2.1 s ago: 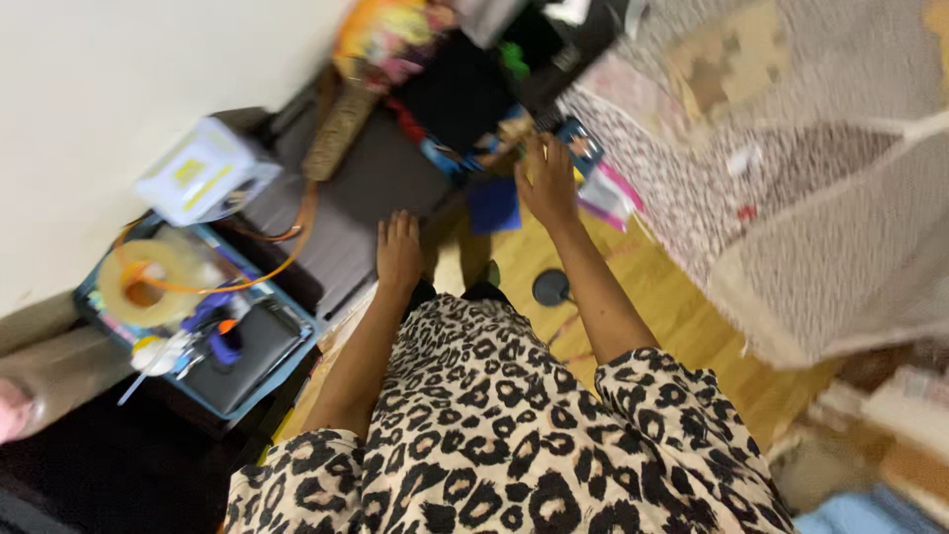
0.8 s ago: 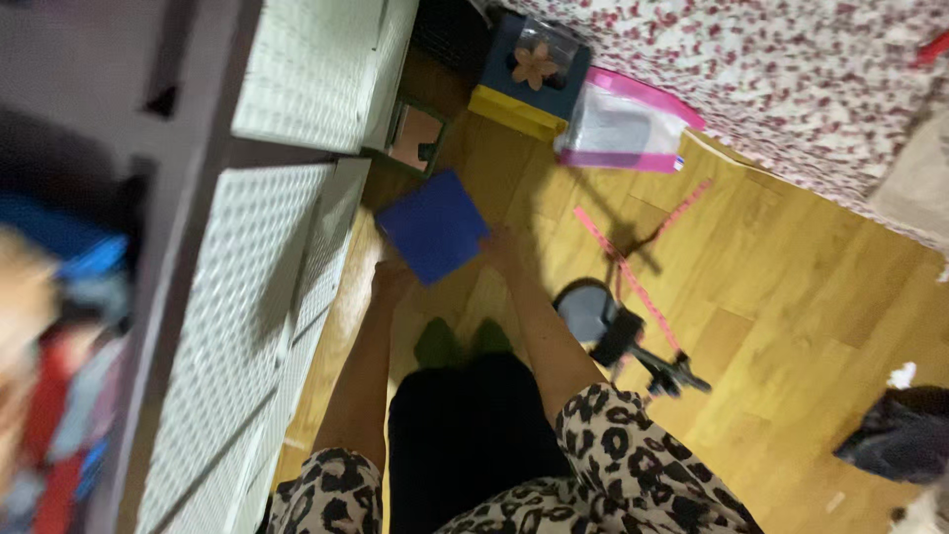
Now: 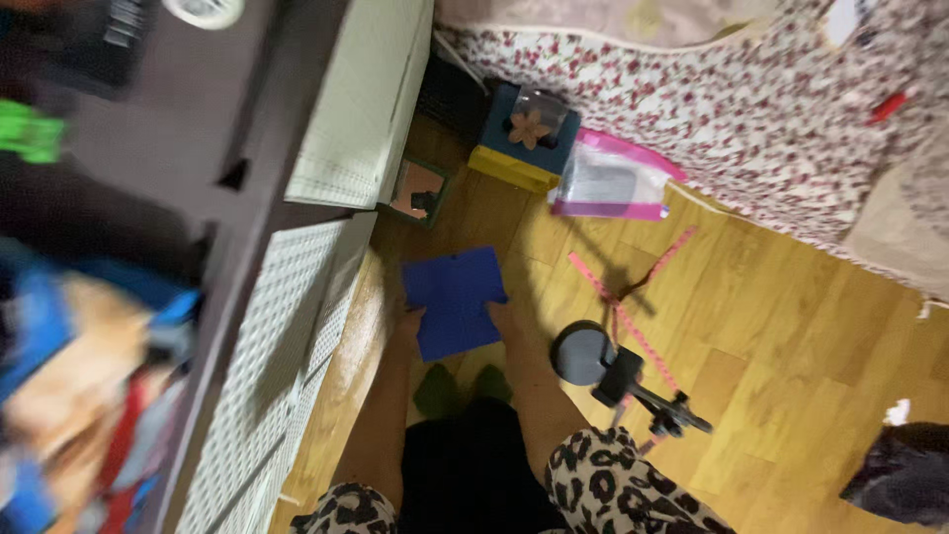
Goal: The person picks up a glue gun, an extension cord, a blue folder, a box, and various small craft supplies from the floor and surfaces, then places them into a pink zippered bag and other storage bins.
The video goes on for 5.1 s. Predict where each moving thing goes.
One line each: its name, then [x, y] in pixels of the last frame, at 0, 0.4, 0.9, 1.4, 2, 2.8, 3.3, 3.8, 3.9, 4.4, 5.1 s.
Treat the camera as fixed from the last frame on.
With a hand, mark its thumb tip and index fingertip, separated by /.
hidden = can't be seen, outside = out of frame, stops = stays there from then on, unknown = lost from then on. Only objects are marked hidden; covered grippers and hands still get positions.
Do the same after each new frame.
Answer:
blue flat folder case: [455, 303] [458, 342] [388, 501] outside outside outside outside outside stops
left hand: [429, 303]/[417, 292] [416, 328]/[391, 310] [340, 501]/[329, 484] outside outside outside outside outside outside [374, 490]/[361, 458] [485, 370]/[484, 337]
right hand: [488, 286]/[494, 291] [496, 320]/[520, 312] [440, 446]/[464, 445] [289, 501]/[327, 481] [217, 498]/[253, 478] [109, 492]/[140, 466] [104, 518]/[99, 495] [238, 452]/[232, 430] [300, 439]/[298, 418] [590, 428]/[589, 419] [646, 380]/[642, 374]

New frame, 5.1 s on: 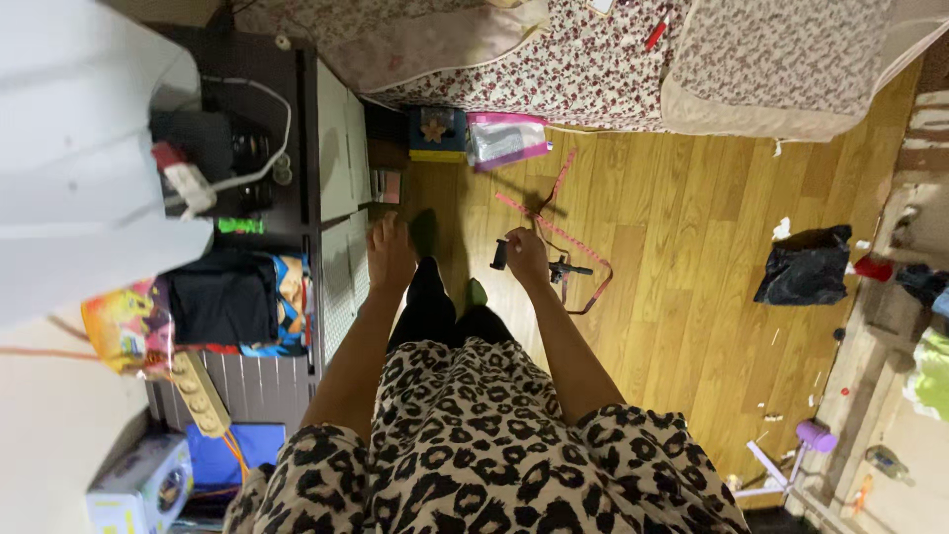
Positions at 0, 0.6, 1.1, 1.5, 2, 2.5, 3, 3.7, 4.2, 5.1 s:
blue and yellow box with flower clip: [436, 133] [436, 133] [436, 133] [436, 133] [445, 152] [465, 163] [403, 206] [273, 335] [254, 319] [236, 338]
beige power strip with orange cord: [199, 393] [199, 393] [199, 393] [199, 393] [199, 393] [199, 393] [199, 393] [199, 393] [185, 340] [210, 332]
left hand: [407, 243]/[401, 220] [419, 210]/[415, 182] [432, 177]/[424, 147] [432, 178]/[428, 153] [429, 178]/[430, 158] [442, 201]/[446, 170] [391, 269]/[377, 228] [284, 404]/[247, 391] [220, 355]/[176, 364] [223, 353]/[203, 353]
right hand: [512, 239]/[510, 236] [543, 235]/[543, 229] [503, 191]/[505, 181] [480, 177]/[479, 150] [472, 170]/[468, 152] [490, 189]/[491, 160] [438, 233]/[426, 199] [306, 355]/[277, 323] [264, 352]/[230, 319] [236, 381]/[205, 344]

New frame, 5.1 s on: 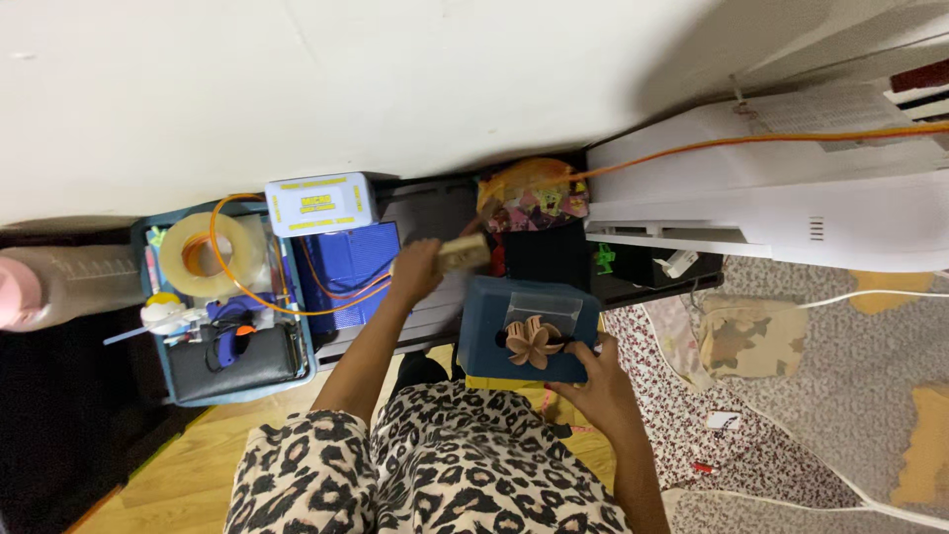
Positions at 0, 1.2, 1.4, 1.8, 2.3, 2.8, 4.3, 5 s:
blue and yellow box with flower clip: [529, 334] [427, 273] [416, 280] [376, 279] [357, 281] [353, 274] [347, 268] [347, 268]
beige power strip with orange cord: [460, 254] [462, 332] [461, 341] [461, 333] hidden hidden [412, 214] [417, 221]
left hand: [440, 267]/[436, 250] [442, 330]/[449, 312] [451, 324]/[448, 313] [458, 329]/[455, 309] [452, 336]/[458, 312] [440, 346]/[447, 317] [260, 234]/[258, 229] [251, 231]/[250, 220]
right hand: [546, 386]/[567, 348] [460, 308]/[467, 272] [447, 312]/[454, 276] [411, 310]/[415, 278] [391, 311]/[393, 281] [391, 302]/[388, 265] [451, 236]/[442, 194] [454, 243]/[447, 197]

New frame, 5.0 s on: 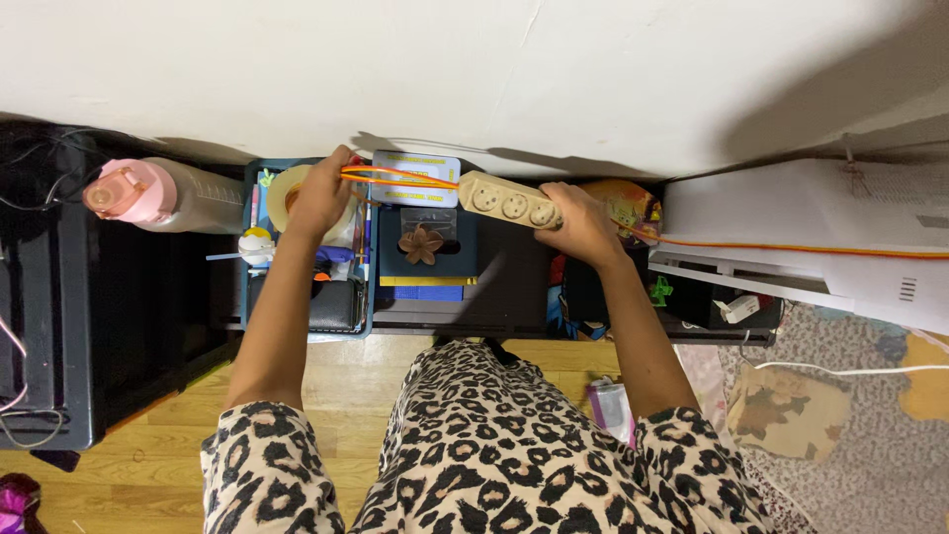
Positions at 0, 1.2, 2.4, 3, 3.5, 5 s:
beige power strip with orange cord: [510, 203] [637, 257] [533, 198] [539, 196] [532, 185] [558, 325]
left hand: [350, 173]/[351, 163] [448, 177]/[446, 165] [495, 196]/[475, 179] [487, 228]/[477, 195] [482, 249]/[482, 229] [592, 432]/[614, 426]
right hand: [538, 234]/[544, 188] [619, 279]/[639, 243] [521, 220]/[526, 228] [526, 232]/[533, 235] [504, 251]/[518, 235] [594, 485]/[587, 476]

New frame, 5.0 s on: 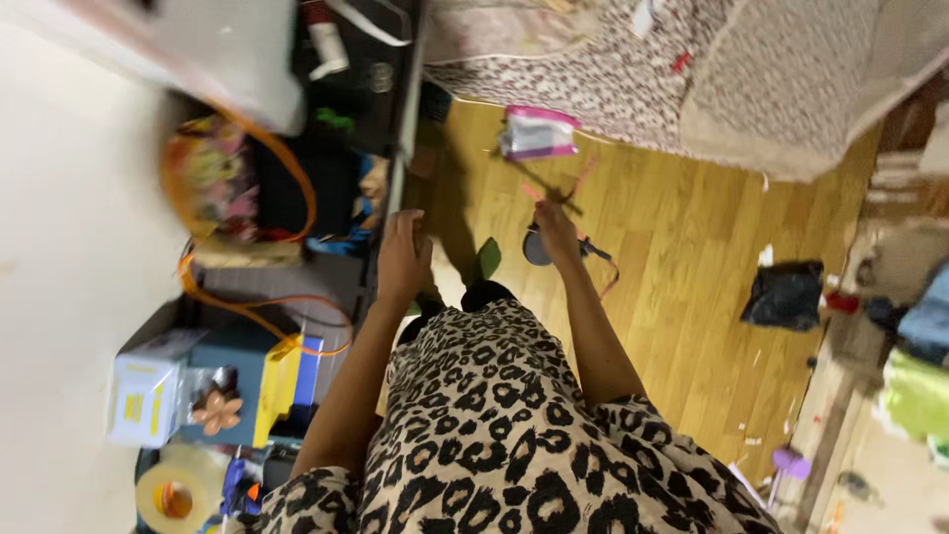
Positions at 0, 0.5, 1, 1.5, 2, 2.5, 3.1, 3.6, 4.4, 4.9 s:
pink-edged mesh zipper pouch: [538, 132] [538, 132] [538, 132] [538, 132] [541, 145] [569, 129] [575, 181] [512, 124] [497, 112] [501, 110]
small craft flower with white-blue wrapper: hidden hidden hidden hidden hidden [581, 84] [581, 84] [581, 84] [573, 66] [561, 68]
left hand: [418, 239]/[413, 214] [506, 229]/[503, 209] [493, 212]/[491, 195] [490, 180]/[481, 178] [513, 146]/[497, 143] [530, 161]/[527, 151] [550, 209]/[561, 194] [484, 163]/[477, 165] [468, 158]/[453, 157] [479, 159]/[464, 159]
right hand: [538, 209]/[536, 210] [632, 263]/[628, 258] [604, 263]/[601, 261] [557, 224]/[557, 221] [548, 188]/[545, 192] [561, 193]/[548, 196] [564, 229]/[559, 225] [547, 175]/[561, 167] [537, 165]/[538, 155] [519, 169]/[521, 166]

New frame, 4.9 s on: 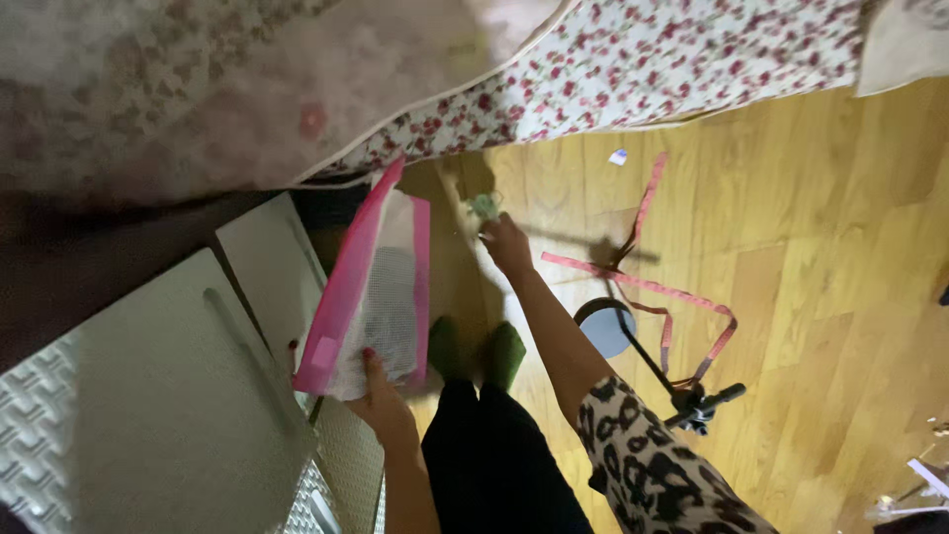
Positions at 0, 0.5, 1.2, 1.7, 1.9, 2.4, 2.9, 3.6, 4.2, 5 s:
pink-edged mesh zipper pouch: [368, 289] [346, 294] outside outside outside outside outside outside outside outside
small craft flower with white-blue wrapper: [485, 217] [449, 229] hidden hidden hidden hidden hidden hidden hidden outside
left hand: [370, 356]/[345, 347] [362, 371]/[343, 363] outside/[317, 500] outside outside outside outside outside outside outside
right hand: [482, 238]/[485, 231] [468, 245]/[453, 234] [484, 300]/[489, 287] [268, 532]/[265, 506] outside [40, 527]/[106, 463] outside/[85, 530] outside outside outside

